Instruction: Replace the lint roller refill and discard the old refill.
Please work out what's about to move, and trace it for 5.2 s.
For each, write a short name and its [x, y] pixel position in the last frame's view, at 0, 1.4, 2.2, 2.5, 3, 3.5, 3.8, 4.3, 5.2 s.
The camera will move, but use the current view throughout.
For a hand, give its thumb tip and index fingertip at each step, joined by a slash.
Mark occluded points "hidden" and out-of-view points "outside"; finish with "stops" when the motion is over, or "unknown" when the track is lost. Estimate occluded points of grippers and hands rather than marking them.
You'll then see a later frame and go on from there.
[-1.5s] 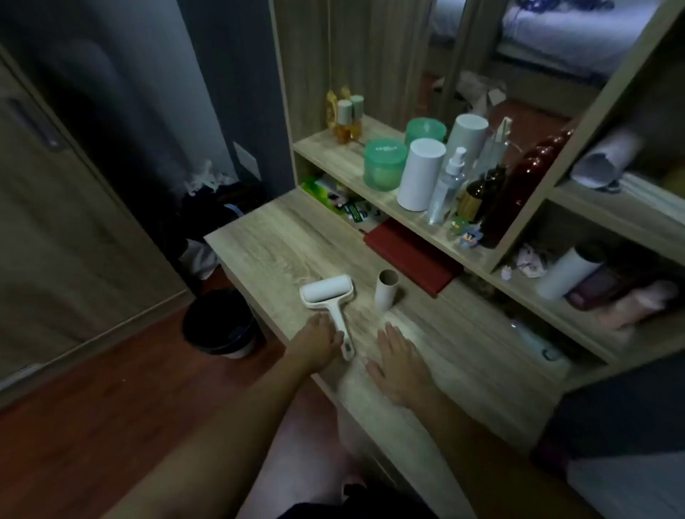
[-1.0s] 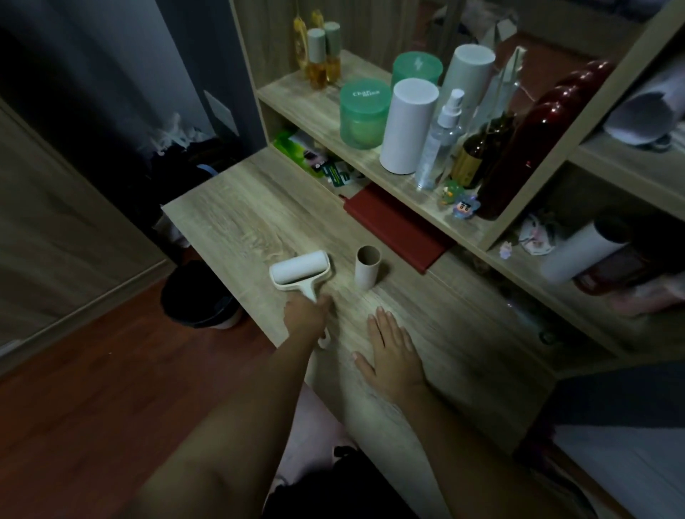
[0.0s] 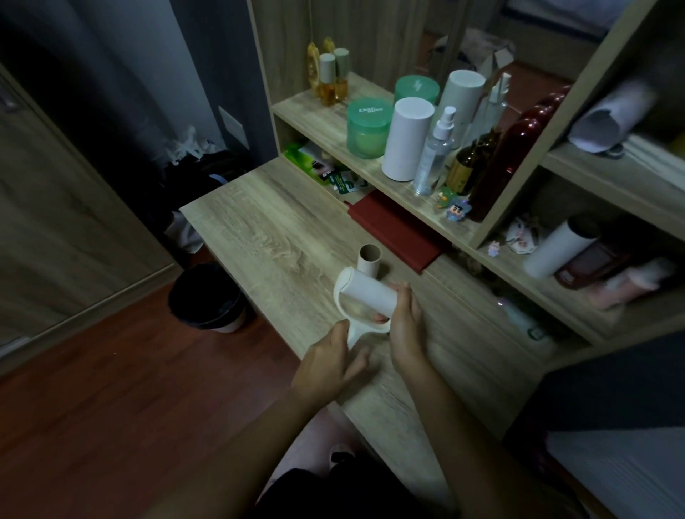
white lint roller handle: [358, 329] [397, 356] hidden hidden [383, 351] [382, 342] [392, 345] [393, 344] [405, 350]
white lint roller refill: [369, 292] [395, 311] [394, 307] [391, 307] [380, 304] [355, 298] [368, 301] [363, 304] [339, 305]
round white end cap: hidden hidden hidden hidden hidden [390, 283] [405, 288] [396, 288] [364, 290]
round white end cap: [344, 281] [377, 325] [375, 311] [371, 301] hidden hidden hidden hidden hidden
left hand: [367, 349]/[352, 328] [398, 330]/[370, 322] [385, 319]/[367, 293] [385, 315]/[373, 297] [366, 308]/[353, 299] [332, 302]/[326, 304] [342, 304]/[337, 311] [338, 306]/[332, 313] [313, 309]/[310, 316]
right hand: [404, 287]/[388, 286] [405, 286]/[394, 294] [403, 291]/[386, 295] [405, 297]/[384, 296] [410, 282]/[394, 286] [392, 283]/[384, 275] [411, 289]/[396, 269] [404, 287]/[388, 272] [408, 302]/[401, 299]

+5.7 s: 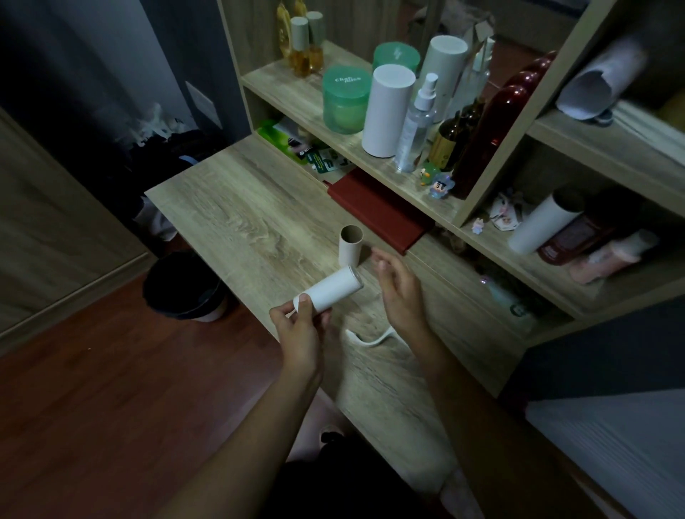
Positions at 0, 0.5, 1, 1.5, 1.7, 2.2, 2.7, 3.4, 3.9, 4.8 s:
white lint roller refill: [329, 290] [322, 293] [297, 294] [307, 292] [329, 290] [349, 280] [365, 257] [332, 224] [213, 236] [210, 291]
round white end cap: [358, 277] [347, 279] [347, 294] stops
round white end cap: hidden hidden [261, 313] hidden hidden hidden [326, 314] stops
left hand: [303, 295]/[297, 303] [294, 298]/[289, 306] [267, 302]/[261, 311] [280, 297]/[273, 305] [298, 292]/[295, 300] [308, 287]/[305, 288] [335, 319]/[325, 298] [289, 278]/[273, 262] [123, 259]/[115, 248] [153, 287]/[142, 290]
right hand: [380, 263]/[374, 248] [349, 283]/[342, 264] [347, 298]/[337, 281] [349, 277]/[346, 258] [350, 277]/[350, 247] [370, 275]/[365, 252] [388, 256]/[386, 234] [346, 225]/[348, 208] [167, 227]/[177, 215] [182, 286]/[194, 284]

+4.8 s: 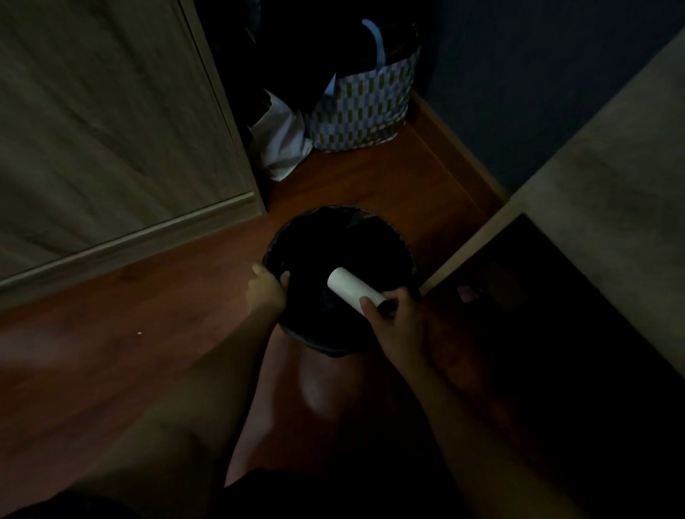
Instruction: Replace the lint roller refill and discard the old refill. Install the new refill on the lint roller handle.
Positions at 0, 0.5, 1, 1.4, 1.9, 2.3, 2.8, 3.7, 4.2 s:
white lint roller refill: [359, 293] [327, 299] stops
left hand: [281, 273]/[257, 273] [272, 271]/[256, 271] [205, 112]/[179, 133] unknown
right hand: [363, 299]/[381, 297] [343, 291]/[364, 268] [388, 156]/[415, 143] unknown

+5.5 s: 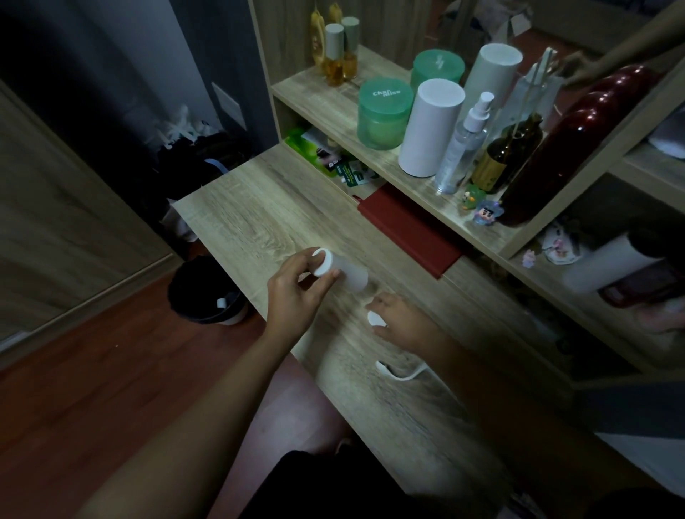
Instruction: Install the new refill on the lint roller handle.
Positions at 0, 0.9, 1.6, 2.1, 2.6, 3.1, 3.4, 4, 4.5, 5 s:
white lint roller handle: [424, 366] [424, 366] [424, 366] [424, 366] [424, 366] [426, 364] [432, 342] [421, 320] [414, 315] [404, 304]
white lint roller refill: [344, 271] [347, 258] [353, 261] [347, 265] [354, 268] [359, 277] [352, 288] [366, 299] [368, 291] [360, 279]
round white end cap: [376, 318] [382, 260] [386, 262] [375, 278] [378, 278] [382, 286] [371, 308] [379, 334] hidden hidden
left hand: [335, 269]/[324, 252] [314, 251]/[317, 256] [323, 249]/[329, 254] [336, 247]/[327, 245] [342, 252]/[333, 251] [347, 261]/[341, 261] [344, 270]/[340, 263] [363, 285]/[362, 267] [384, 297]/[370, 254] [380, 291]/[363, 246]
right hand: [372, 327]/[367, 303] [372, 274]/[384, 240] [381, 269]/[385, 248] [369, 281]/[379, 266] [390, 270]/[395, 251] [433, 332]/[436, 346] [433, 295]/[428, 319] [414, 267]/[416, 289] [410, 260]/[414, 279] [404, 249]/[403, 271]

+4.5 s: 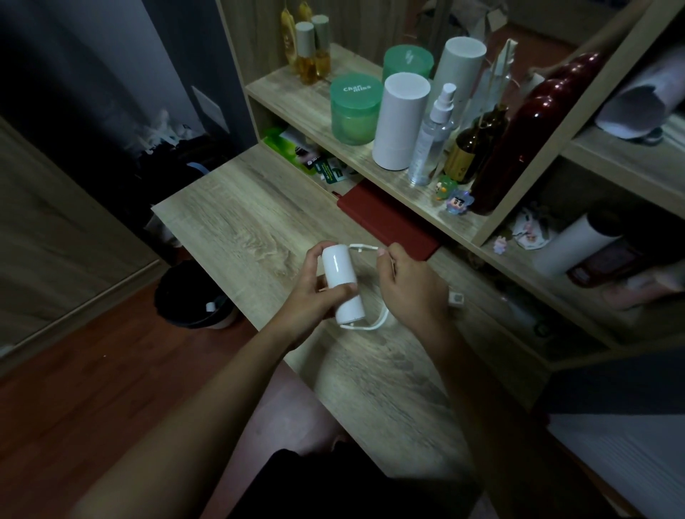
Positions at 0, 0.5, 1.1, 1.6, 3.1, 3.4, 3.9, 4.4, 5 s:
white lint roller handle: [386, 303] [376, 293] [369, 292] [361, 290] [361, 280] [373, 282] [397, 278] [375, 291] [235, 239]
white lint roller refill: [342, 282] [334, 271] [332, 267] [333, 267] [355, 206] [357, 204] [382, 207] [360, 217] [248, 194]
left hand: [358, 287]/[343, 246] [354, 282]/[336, 238] [353, 281]/[340, 242] [346, 283]/[327, 240] [361, 234]/[355, 180] [348, 215]/[335, 149] [357, 269]/[363, 201] [344, 248]/[336, 174] [179, 195]/[179, 159]
right hand: [383, 250]/[388, 269] [377, 239]/[377, 261] [368, 246]/[358, 262] [363, 246]/[353, 263] [352, 278]/[349, 288] [359, 275]/[357, 291] [377, 274]/[372, 287] [363, 282]/[363, 299] [253, 249]/[259, 258]

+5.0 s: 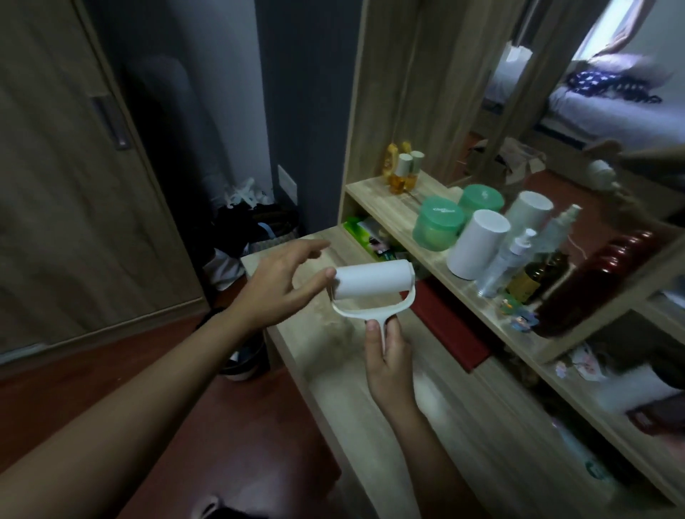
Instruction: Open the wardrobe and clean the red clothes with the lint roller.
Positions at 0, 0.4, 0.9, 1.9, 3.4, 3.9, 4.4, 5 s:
white lint roller handle: [381, 315] [216, 218] [133, 153] [127, 103] outside outside outside outside
white lint roller refill: [372, 278] [207, 189] [123, 127] [121, 84] outside outside outside outside
wooden sliding wardrobe door: [80, 203] [80, 203] [80, 203] outside outside outside stops
left hand: [332, 270]/[328, 242] [139, 211]/[145, 202] [80, 177]/[87, 159] [98, 137]/[98, 137] outside outside outside outside
right hand: [370, 322]/[363, 329] [204, 222]/[211, 235] [118, 156]/[125, 160] [113, 104]/[124, 112] outside outside outside outside

